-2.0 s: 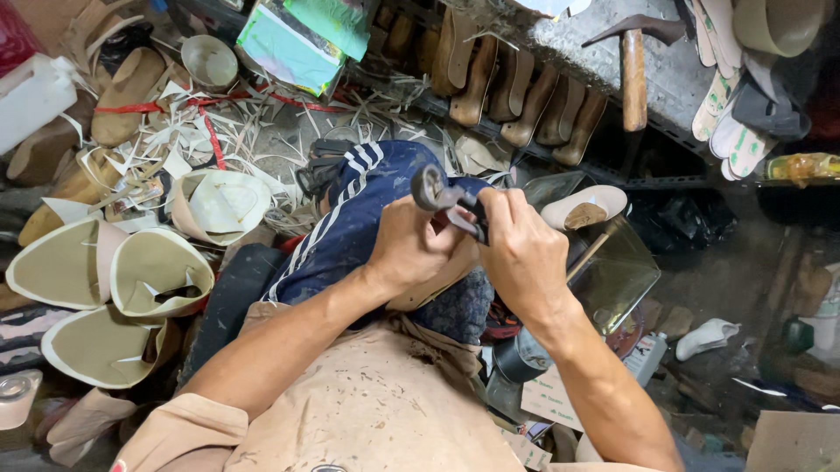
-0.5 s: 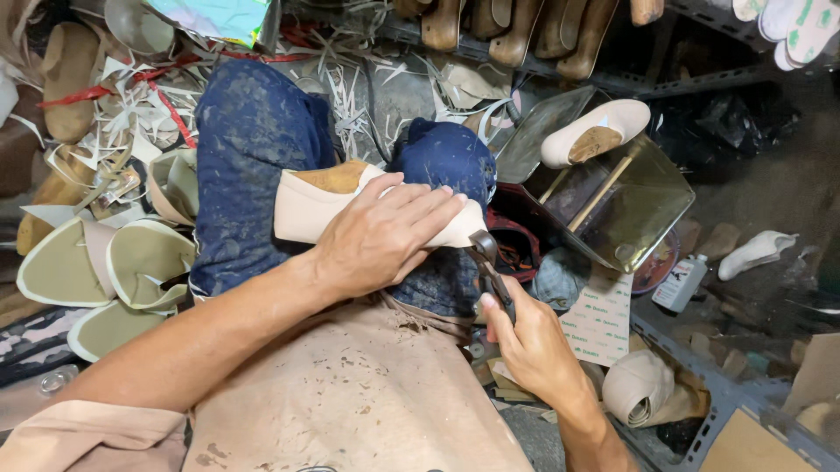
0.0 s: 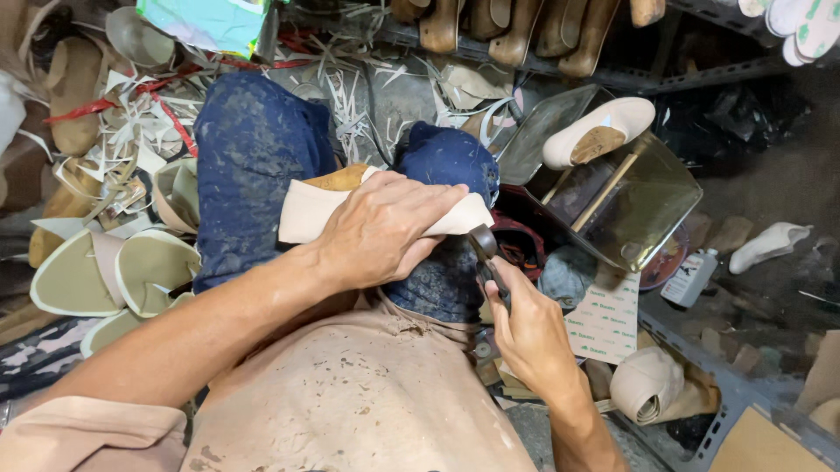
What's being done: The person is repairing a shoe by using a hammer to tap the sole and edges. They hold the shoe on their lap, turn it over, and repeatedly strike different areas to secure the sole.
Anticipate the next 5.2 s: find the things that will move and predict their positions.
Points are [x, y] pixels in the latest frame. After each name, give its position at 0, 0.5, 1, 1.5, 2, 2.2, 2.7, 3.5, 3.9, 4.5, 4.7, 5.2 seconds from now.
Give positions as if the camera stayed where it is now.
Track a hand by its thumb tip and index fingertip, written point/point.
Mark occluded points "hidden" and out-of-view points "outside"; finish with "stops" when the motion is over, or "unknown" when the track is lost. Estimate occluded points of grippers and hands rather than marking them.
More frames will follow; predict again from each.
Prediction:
cream shoe on a wooden last: [381, 210] [386, 216] [395, 202] [381, 216] [398, 202] [398, 199] [390, 210] [394, 207] [396, 228] [376, 228] [362, 220] [367, 234]
black metal pincers: [492, 266] [487, 266] [476, 247] [488, 268] [475, 247] [473, 244] [471, 261] [492, 261] [480, 245] [490, 271] [491, 266] [496, 265]
left hand: [439, 236]/[465, 192] [447, 240]/[468, 196] [435, 222]/[456, 176] [440, 242]/[461, 196] [432, 220]/[459, 180] [433, 213]/[460, 173] [433, 223]/[464, 189] [464, 199]/[450, 192] [441, 226]/[441, 187] [339, 182]/[380, 146] [327, 233]/[408, 192] [336, 256]/[414, 198]
right hand: [493, 288]/[489, 260] [484, 295]/[481, 298] [478, 277]/[473, 250] [490, 304]/[485, 277] [474, 269]/[466, 255] [468, 262]/[464, 247] [471, 276]/[468, 264] [487, 287]/[475, 270] [472, 263]/[478, 219] [474, 274]/[466, 259] [481, 268]/[472, 255] [482, 268]/[474, 252]

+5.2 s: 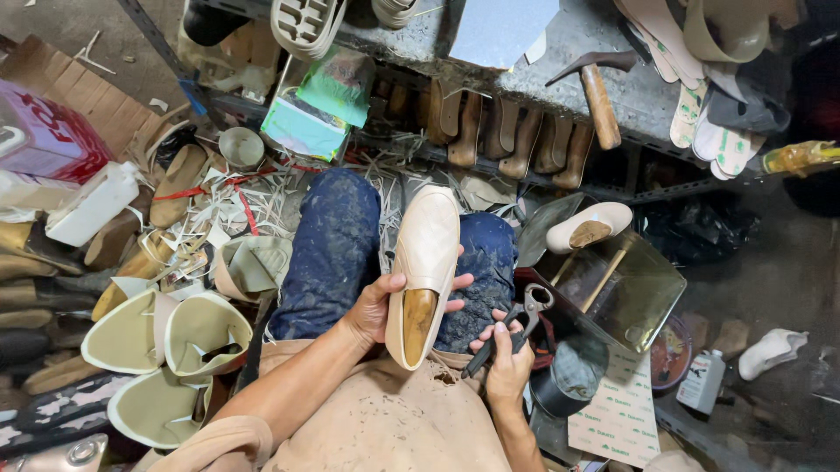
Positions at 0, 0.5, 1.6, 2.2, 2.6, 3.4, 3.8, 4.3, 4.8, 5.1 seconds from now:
cream shoe on a wooden last: [423, 271] [426, 275] [437, 251] [460, 286] [448, 260] [422, 241] [423, 257] [422, 268] [429, 274] [429, 233]
black metal pincers: [514, 324] [517, 324] [489, 320] [512, 357] [487, 324] [498, 355] [495, 349] [494, 348] [512, 245] [503, 270]
left hand: [404, 280]/[455, 251] [406, 285]/[461, 255] [421, 316]/[404, 254] [461, 308]/[469, 249] [459, 289]/[456, 222] [397, 200]/[442, 202] [401, 213]/[457, 220] [393, 231]/[451, 240] [463, 225]/[465, 202] [432, 201]/[425, 159]
right hand: [503, 325]/[494, 314] [504, 325]/[496, 315] [476, 343]/[466, 337] [512, 384]/[497, 387] [478, 342]/[466, 335] [493, 362]/[478, 352] [489, 352]/[474, 344] [481, 358]/[474, 342] [473, 264]/[494, 241] [492, 279]/[474, 271]

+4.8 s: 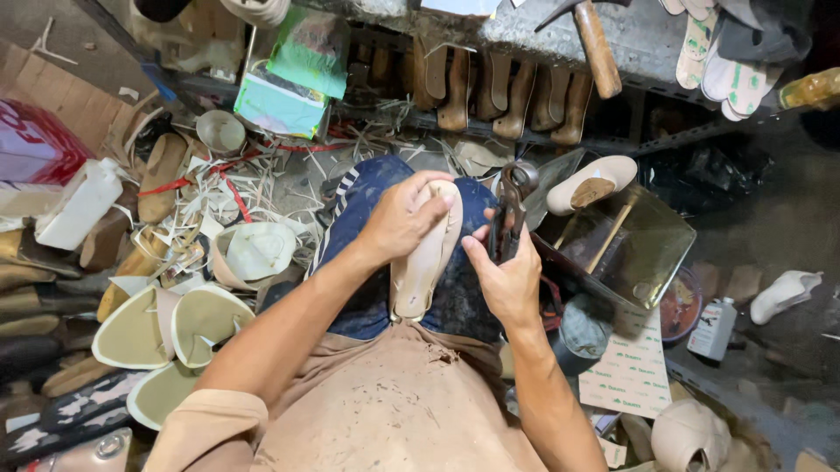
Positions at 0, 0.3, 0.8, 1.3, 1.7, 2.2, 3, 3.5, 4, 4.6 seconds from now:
cream shoe on a wooden last: [424, 252] [415, 210] [467, 251] [436, 225] [436, 228] [414, 215] [435, 249] [442, 260] [444, 255] [425, 261]
black metal pincers: [508, 214] [499, 241] [524, 296] [526, 265] [491, 285] [498, 295] [504, 293] [515, 314] stops
left hand: [454, 197]/[455, 173] [414, 177]/[403, 130] [477, 271]/[488, 218] [466, 206]/[460, 189] [483, 197]/[473, 202] [480, 191]/[457, 189] [452, 277]/[477, 235] [452, 284]/[478, 245] [488, 234]/[487, 228] [455, 286]/[476, 247]
right hand: [468, 238]/[489, 211] [487, 253]/[469, 245] [522, 316]/[513, 305] [522, 278]/[506, 264] [486, 295]/[468, 278] [494, 301]/[476, 286] [508, 313]/[487, 298] [510, 326]/[497, 338] [502, 332]/[492, 319] [512, 332]/[507, 315]

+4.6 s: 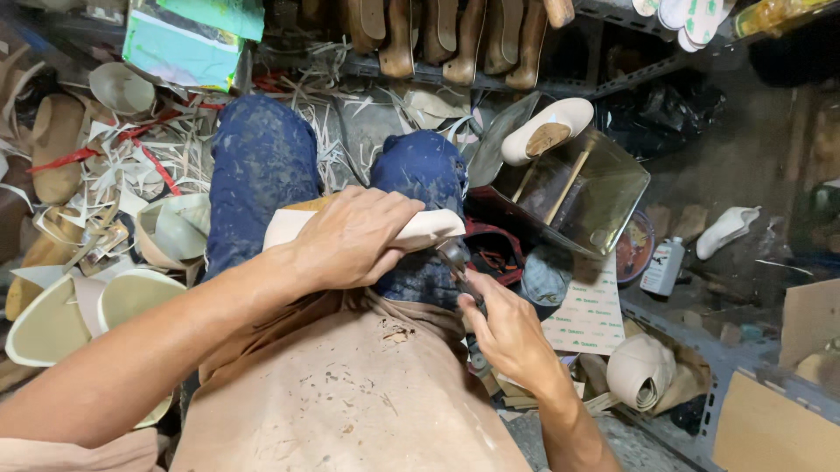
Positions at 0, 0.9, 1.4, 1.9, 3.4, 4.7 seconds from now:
cream shoe on a wooden last: [365, 228] [364, 229] [374, 221] [384, 213] [374, 227] [375, 234]
black metal pincers: [461, 275] [463, 263] [502, 337] [456, 275] [466, 251] [451, 288]
left hand: [400, 253]/[421, 208] [406, 248]/[420, 205] [418, 236]/[408, 207] [439, 198]/[435, 181] [420, 232]/[433, 202] [426, 235]/[431, 209]
right hand: [463, 297]/[459, 278] [473, 286]/[469, 264] [502, 346]/[487, 364] [448, 287]/[445, 305] [478, 273]/[481, 255] [453, 302]/[456, 318]

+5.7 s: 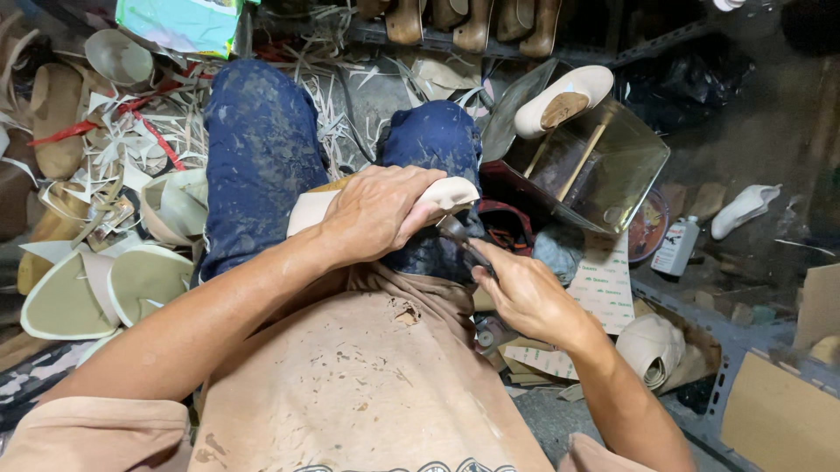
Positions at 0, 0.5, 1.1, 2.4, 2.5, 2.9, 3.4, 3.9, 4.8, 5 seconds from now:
cream shoe on a wooden last: [381, 206] [382, 205] [376, 214] [385, 220] [386, 216] [364, 211] [363, 199] [367, 211] [355, 174] [359, 179]
black metal pincers: [470, 246] [478, 228] [463, 254] [471, 270] [439, 297] [435, 263] stops
wooden-handled hammer: outside outside outside outside outside outside [575, 75] [469, 186] [499, 191] [471, 206]
left hand: [435, 208]/[445, 181] [427, 202]/[440, 178] [442, 224]/[437, 199] [456, 229]/[448, 205] [463, 212]/[446, 199] [441, 213]/[430, 192] [393, 202]/[413, 163] [399, 213]/[422, 174] [420, 208]/[409, 160] [432, 193]/[398, 164]
right hand: [477, 273]/[468, 244] [480, 247]/[475, 231] [468, 267]/[475, 262] [458, 279]/[455, 303] [448, 310]/[437, 292] outside [538, 121]/[539, 98] [467, 204]/[461, 204] [513, 214]/[506, 193] [500, 218]/[485, 211]

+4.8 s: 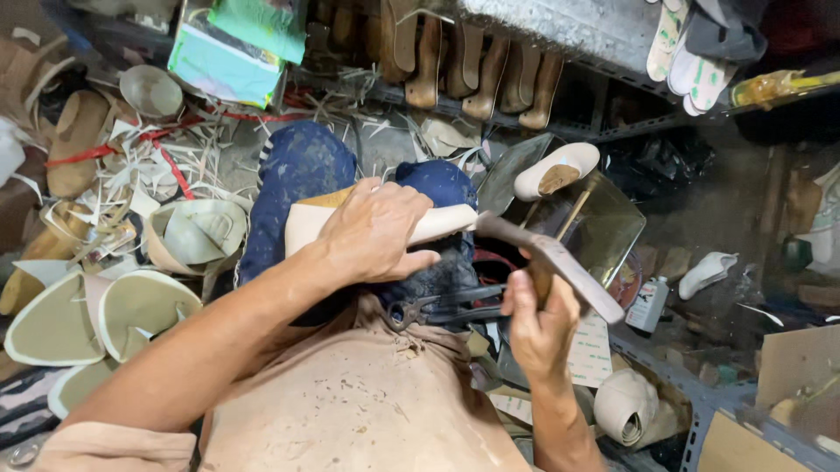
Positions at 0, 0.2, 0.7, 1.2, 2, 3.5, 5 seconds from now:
cream shoe on a wooden last: [378, 224] [381, 229] [378, 234] [387, 235] [396, 238] stops
wooden-handled hammer: [542, 271] [525, 285] [522, 276] [561, 263] [546, 270] [512, 308] [481, 277]
left hand: [435, 260]/[427, 215] [447, 248]/[416, 218] [445, 253]/[420, 222] [445, 256]/[426, 219] [399, 272]/[387, 207] [409, 262]/[381, 220] [409, 260]/[378, 215]
right hand: [523, 274]/[516, 255] [513, 278]/[498, 270] [499, 260]/[493, 262] [525, 262]/[504, 278] [509, 269]/[495, 272] [480, 282]/[481, 265] [461, 283]/[457, 294]

